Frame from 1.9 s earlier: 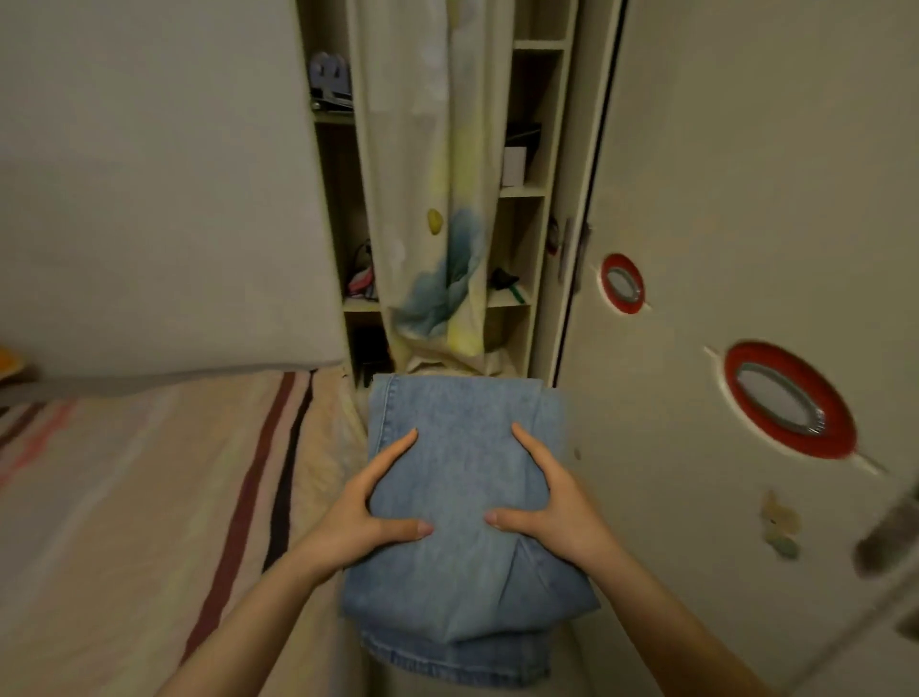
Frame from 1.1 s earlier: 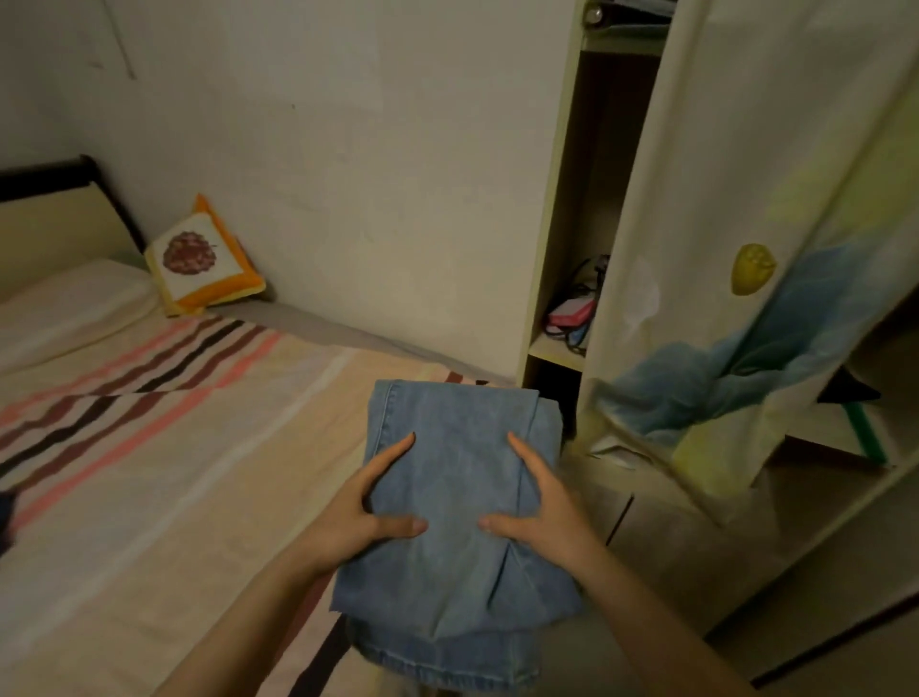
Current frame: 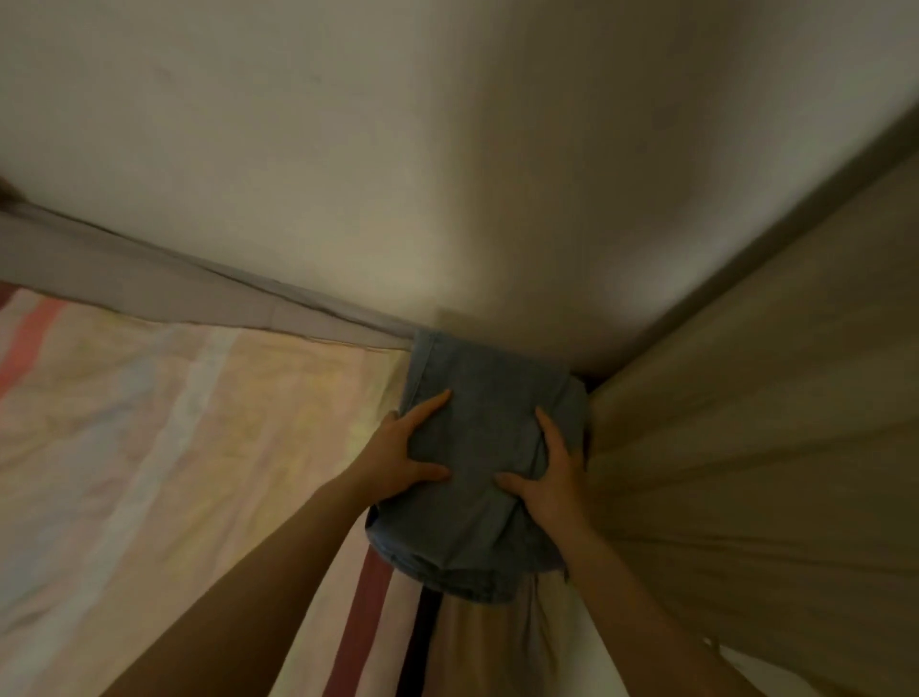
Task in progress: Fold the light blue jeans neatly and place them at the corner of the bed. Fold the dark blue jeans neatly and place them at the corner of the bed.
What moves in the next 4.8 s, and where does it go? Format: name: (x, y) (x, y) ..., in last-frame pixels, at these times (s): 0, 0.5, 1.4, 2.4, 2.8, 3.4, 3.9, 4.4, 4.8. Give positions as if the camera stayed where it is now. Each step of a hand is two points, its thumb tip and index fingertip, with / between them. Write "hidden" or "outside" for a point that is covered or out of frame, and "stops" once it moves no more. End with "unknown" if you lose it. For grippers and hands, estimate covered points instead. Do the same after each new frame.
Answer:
light blue folded jeans: (481, 463) (490, 462) (498, 426) hidden hidden hidden hidden hidden hidden
left hand: (454, 460)/(447, 385) (466, 426)/(456, 375) (398, 440)/(380, 396) unknown
right hand: (491, 473)/(537, 404) (484, 435)/(526, 391) (430, 447)/(437, 400) unknown

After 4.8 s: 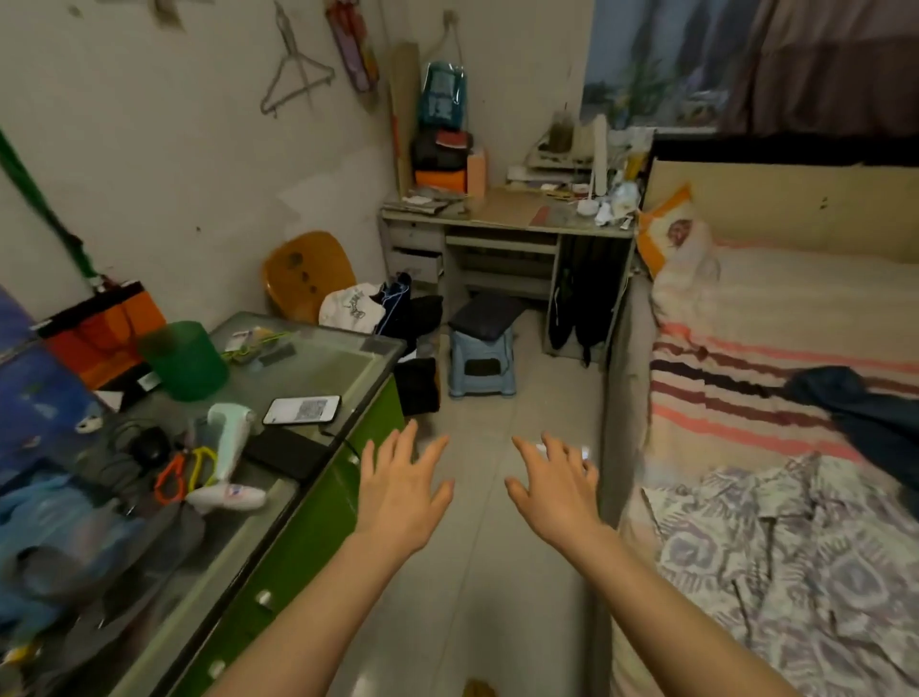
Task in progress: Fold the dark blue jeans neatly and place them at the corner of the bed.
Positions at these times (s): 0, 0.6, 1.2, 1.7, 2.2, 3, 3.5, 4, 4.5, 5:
dark blue flared jeans: (869, 412) (869, 412) (869, 412) (869, 412) (869, 412) (869, 412) outside (906, 406) (882, 362) (891, 361)
left hand: (456, 472)/(446, 424) (536, 301)/(538, 281) (655, 263)/(674, 249) (720, 246)/(739, 238) (767, 268)/(794, 268) (814, 394)/(866, 390) (829, 399)/(857, 402) (817, 365)/(851, 372) (792, 373)/(847, 372) (813, 369)/(848, 372)
right hand: (509, 473)/(517, 430) (584, 314)/(601, 294) (704, 286)/(736, 282) (769, 274)/(803, 272) (793, 294)/(833, 296) (834, 403)/(880, 410) (832, 421)/(865, 426) (852, 394)/(855, 403) (842, 364)/(847, 371) (863, 354)/(873, 329)

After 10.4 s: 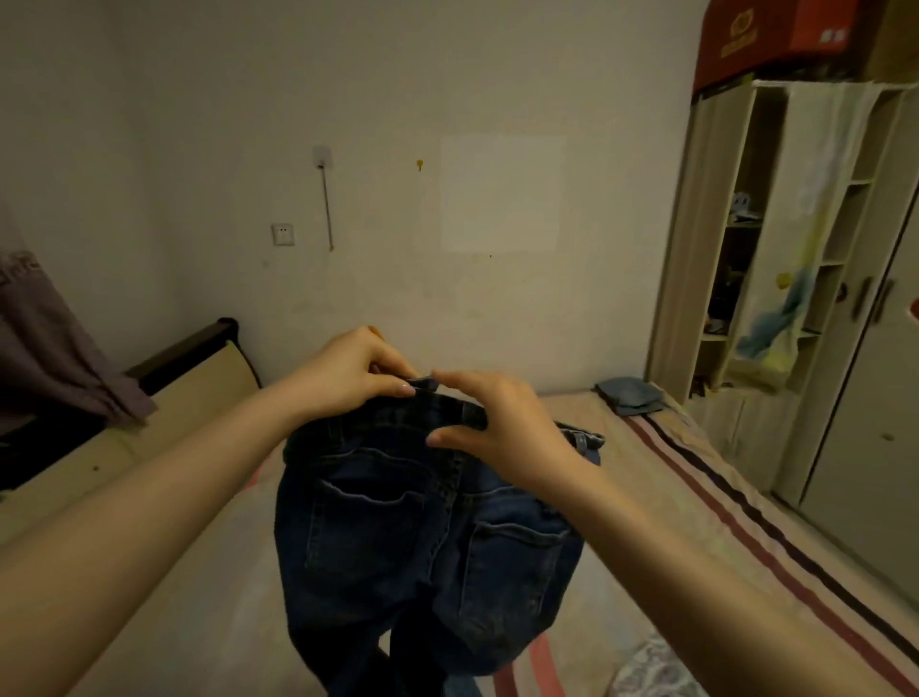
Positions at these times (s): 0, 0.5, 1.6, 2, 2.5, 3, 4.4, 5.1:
dark blue flared jeans: (428, 546) (396, 585) (412, 598) (420, 639) (486, 572) (567, 509) (507, 436) (418, 371)
left hand: (415, 387)/(424, 379) (378, 415)/(361, 390) (408, 419)/(408, 405) (390, 411)/(423, 401) (390, 456)/(364, 401) (446, 464)/(413, 450) (388, 269)/(369, 247) (253, 84)/(222, 78)
right hand: (423, 434)/(424, 364) (388, 427)/(405, 410) (403, 483)/(428, 435) (407, 484)/(434, 435) (488, 413)/(486, 373) (601, 371)/(594, 334) (671, 215)/(683, 184) (637, 48)/(655, 50)

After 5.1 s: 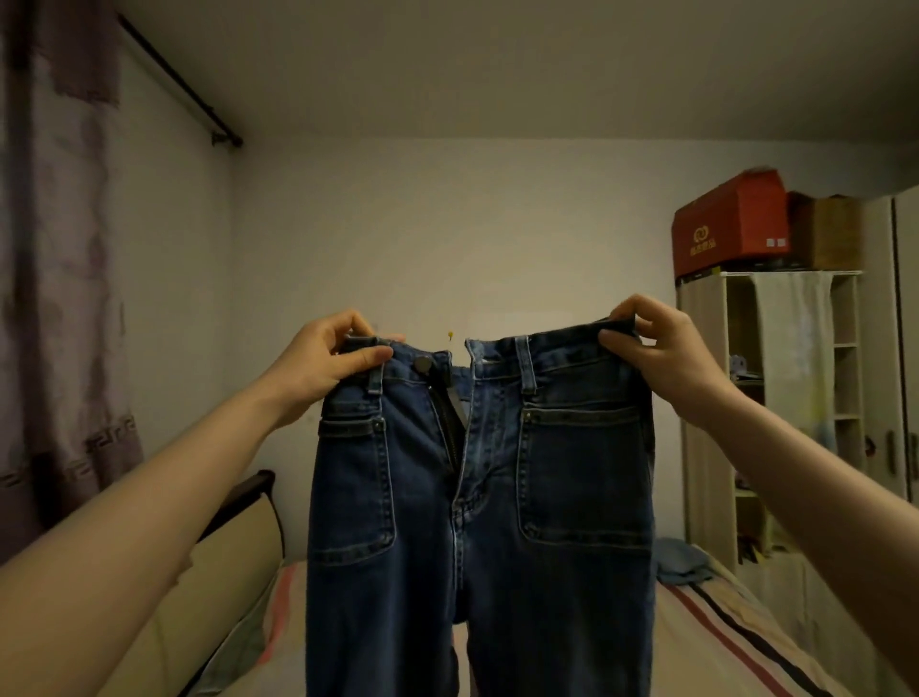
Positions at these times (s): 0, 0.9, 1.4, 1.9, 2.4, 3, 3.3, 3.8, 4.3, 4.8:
dark blue flared jeans: (478, 525) (532, 545) (541, 528) (532, 478) (504, 603) (497, 658) (493, 657) outside outside outside
left hand: (389, 351)/(375, 351) (379, 415)/(378, 389) (386, 379)/(380, 370) (374, 310)/(394, 285) (405, 462)/(410, 442) (435, 553)/(428, 540) (448, 579)/(442, 570) (457, 620)/(454, 612) (465, 662)/(457, 640) outside
right hand: (599, 331)/(608, 334) (648, 323)/(659, 327) (670, 319)/(682, 323) (689, 281)/(698, 273) (603, 443)/(601, 432) (563, 536)/(567, 531) (544, 567)/(547, 565) (542, 614)/(541, 613) (535, 655)/(537, 642) outside

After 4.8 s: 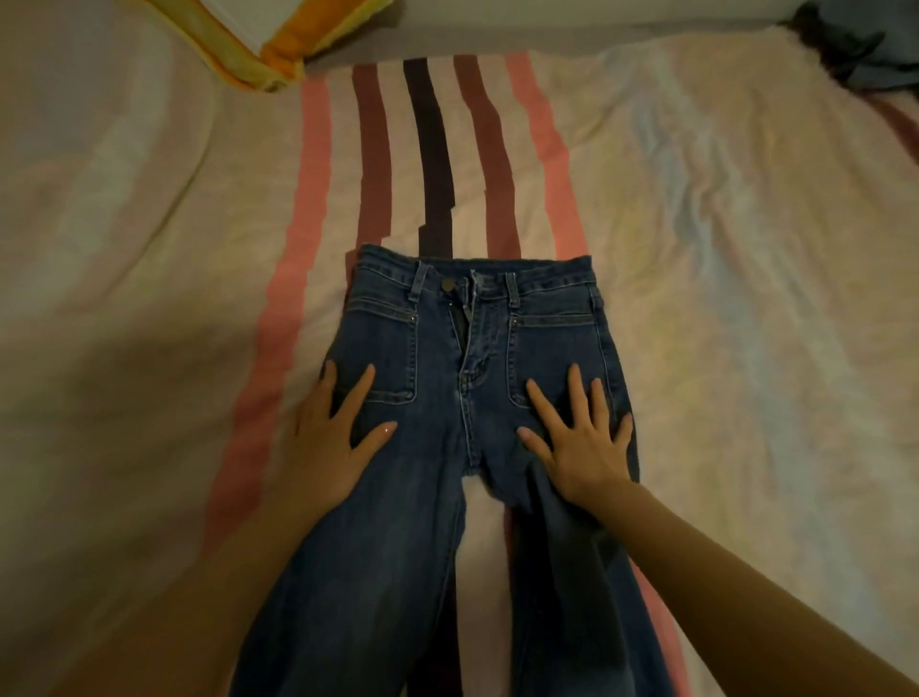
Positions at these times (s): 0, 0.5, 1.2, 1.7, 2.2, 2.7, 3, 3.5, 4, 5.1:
dark blue flared jeans: (467, 460) (467, 460) outside outside outside outside outside outside outside outside
left hand: (391, 420)/(364, 359) (473, 656)/(436, 548) outside outside unknown
right hand: (521, 426)/(532, 376) (592, 603)/(618, 538) outside outside unknown

